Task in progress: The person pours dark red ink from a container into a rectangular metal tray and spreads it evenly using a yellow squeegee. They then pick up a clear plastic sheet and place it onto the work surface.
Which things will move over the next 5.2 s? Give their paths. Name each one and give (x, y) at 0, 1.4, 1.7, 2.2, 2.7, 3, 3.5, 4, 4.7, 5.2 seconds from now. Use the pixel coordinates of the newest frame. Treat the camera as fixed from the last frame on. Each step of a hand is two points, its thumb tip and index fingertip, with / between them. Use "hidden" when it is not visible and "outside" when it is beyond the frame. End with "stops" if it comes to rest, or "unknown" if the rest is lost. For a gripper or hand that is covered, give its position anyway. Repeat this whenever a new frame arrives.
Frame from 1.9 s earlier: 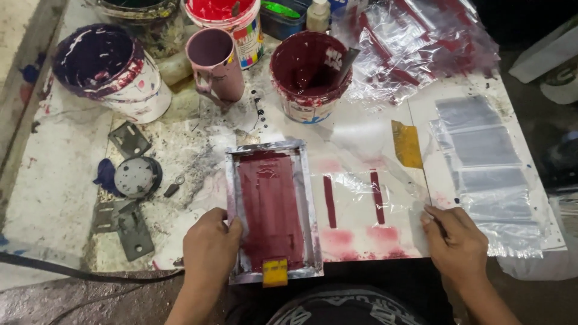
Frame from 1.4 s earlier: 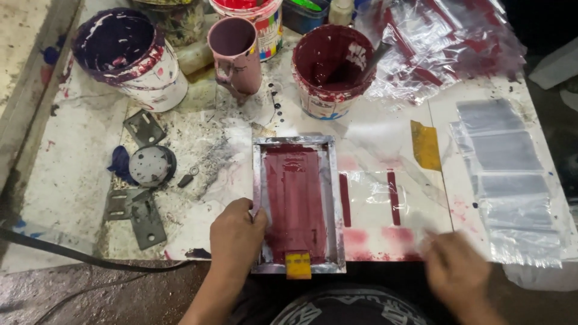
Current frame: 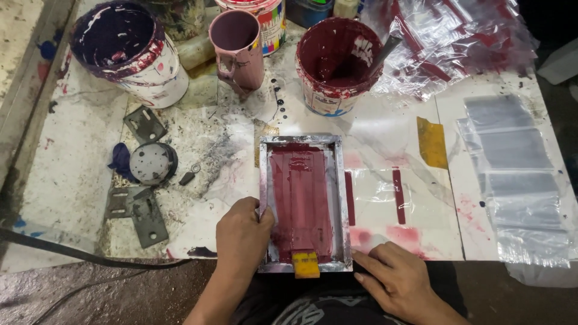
yellow squeegee: (305, 265) (305, 265) (305, 265) (305, 265) (296, 270) (299, 224) (287, 161) (280, 194) (290, 166) (286, 176)
left hand: (265, 212)/(259, 217) (267, 211)/(258, 222) (267, 211)/(259, 220) (269, 209)/(262, 217) (280, 234)/(266, 198) (296, 242)/(272, 198) (298, 268)/(269, 198) (298, 272)/(269, 196) (294, 273)/(266, 198) (294, 274)/(267, 199)
right hand: (357, 271)/(353, 253) (357, 269)/(354, 253) (357, 269)/(354, 253) (358, 269)/(355, 253) (307, 282)/(306, 259) (315, 223)/(309, 216) (305, 164)/(300, 158) (304, 192)/(304, 191) (311, 165)/(309, 158) (304, 173)/(305, 172)

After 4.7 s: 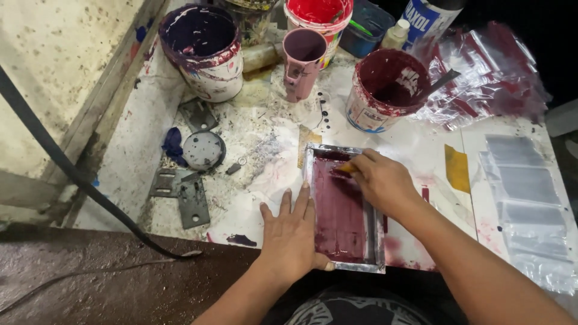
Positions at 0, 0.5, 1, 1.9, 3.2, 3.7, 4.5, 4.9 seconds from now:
yellow squeegee: (346, 169) (341, 177) (338, 176) (347, 165) (336, 167) (339, 253) (326, 176) (346, 249)
right hand: (354, 173)/(352, 167) (346, 179)/(347, 179) (352, 174)/(353, 188) (356, 170)/(352, 165) (341, 165)/(349, 171) (356, 259)/(356, 262) (330, 174)/(335, 177) (351, 251)/(357, 256)

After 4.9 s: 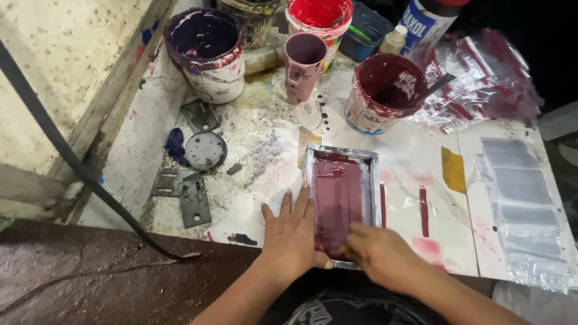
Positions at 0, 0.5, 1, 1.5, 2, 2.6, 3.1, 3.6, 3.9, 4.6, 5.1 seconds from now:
metal screen frame with red ink: (341, 206) (342, 208) (340, 206) (338, 206) (339, 206) (335, 207) (334, 210) stops
yellow squeegee: (344, 249) (336, 171) (337, 258) (338, 260) (341, 260) stops
left hand: (331, 268)/(311, 203) (332, 268)/(309, 200) (331, 271)/(310, 198) (331, 269)/(308, 198) (328, 260)/(309, 198) (321, 227)/(307, 199) (319, 204)/(301, 180) (318, 198)/(299, 191) (317, 198)/(299, 193) (307, 205)/(297, 210) (304, 199)/(300, 206)
right hand: (349, 251)/(355, 255) (341, 172)/(348, 176) (346, 265)/(351, 270) (342, 265)/(345, 264) (345, 282)/(347, 258) (393, 262)/(391, 251) (461, 237)/(462, 225) (459, 237)/(462, 226) (461, 236)/(463, 225) (457, 235)/(456, 228) (458, 235)/(457, 229)

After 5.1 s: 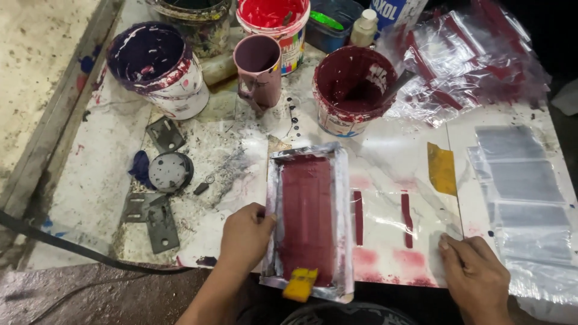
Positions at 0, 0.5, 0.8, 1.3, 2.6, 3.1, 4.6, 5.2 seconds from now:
metal screen frame with red ink: (309, 224) (203, 189) (187, 182) (207, 177) (198, 167) stops
clear plastic sheet with red stripes: (360, 218) (360, 218) (360, 218) (360, 218) (356, 214) (374, 200) (462, 41) (457, 45)
left hand: (271, 215)/(270, 221) (165, 192)/(162, 207) (137, 187)/(133, 198) (155, 172)/(159, 179) (271, 201)/(278, 193) (292, 186)/(290, 195) (397, 0)/outside (497, 164)/(500, 149)
right hand: (446, 243)/(445, 236) (451, 244)/(455, 232) (454, 242)/(457, 231) (450, 239)/(454, 229) (447, 222)/(445, 212) (474, 203)/(475, 201) (572, 12)/outside (548, 243)/(560, 229)

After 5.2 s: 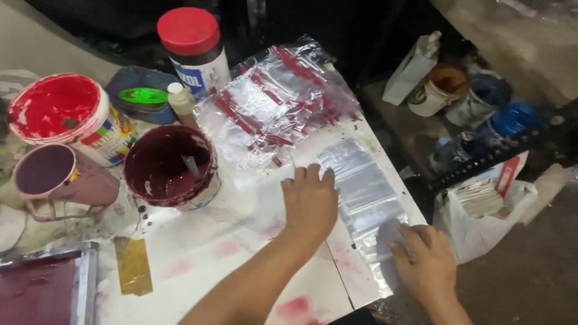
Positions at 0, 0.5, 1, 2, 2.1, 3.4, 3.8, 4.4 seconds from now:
blank clear plastic sheet: (363, 212) (367, 215) (367, 217) (366, 230) (367, 231) (235, 291) stops
left hand: (332, 192)/(328, 179) (359, 206)/(349, 206) (352, 208)/(344, 194) (375, 217)/(371, 218) (373, 221)/(370, 220) outside/(135, 295) outside/(148, 305) outside/(146, 304)
right hand: (396, 242)/(399, 227) (384, 255)/(383, 247) (394, 247)/(393, 245) (402, 285)/(429, 246) (402, 283)/(432, 235) (313, 263)/(321, 228) (315, 272)/(323, 237) (320, 267)/(324, 237)

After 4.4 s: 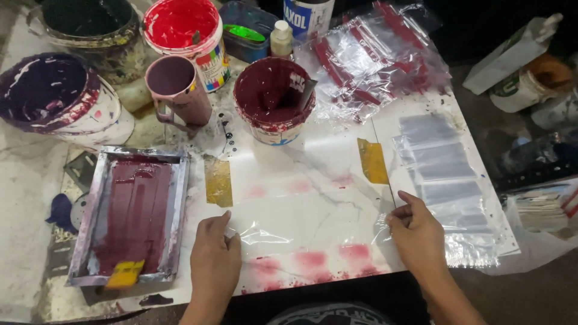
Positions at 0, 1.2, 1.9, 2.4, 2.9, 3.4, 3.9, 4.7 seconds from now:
left hand: (233, 237)/(227, 214) (278, 256)/(254, 222) (273, 260)/(248, 225) (273, 259)/(247, 227) (275, 260)/(251, 228) (276, 260)/(253, 227) (276, 262)/(252, 227) (280, 267)/(257, 235)
right hand: (393, 218)/(399, 194) (369, 237)/(371, 211) (369, 232)/(374, 212) (371, 232)/(376, 212) (369, 232)/(374, 218) (374, 229)/(378, 218) (377, 229)/(384, 218) (378, 230)/(378, 223)

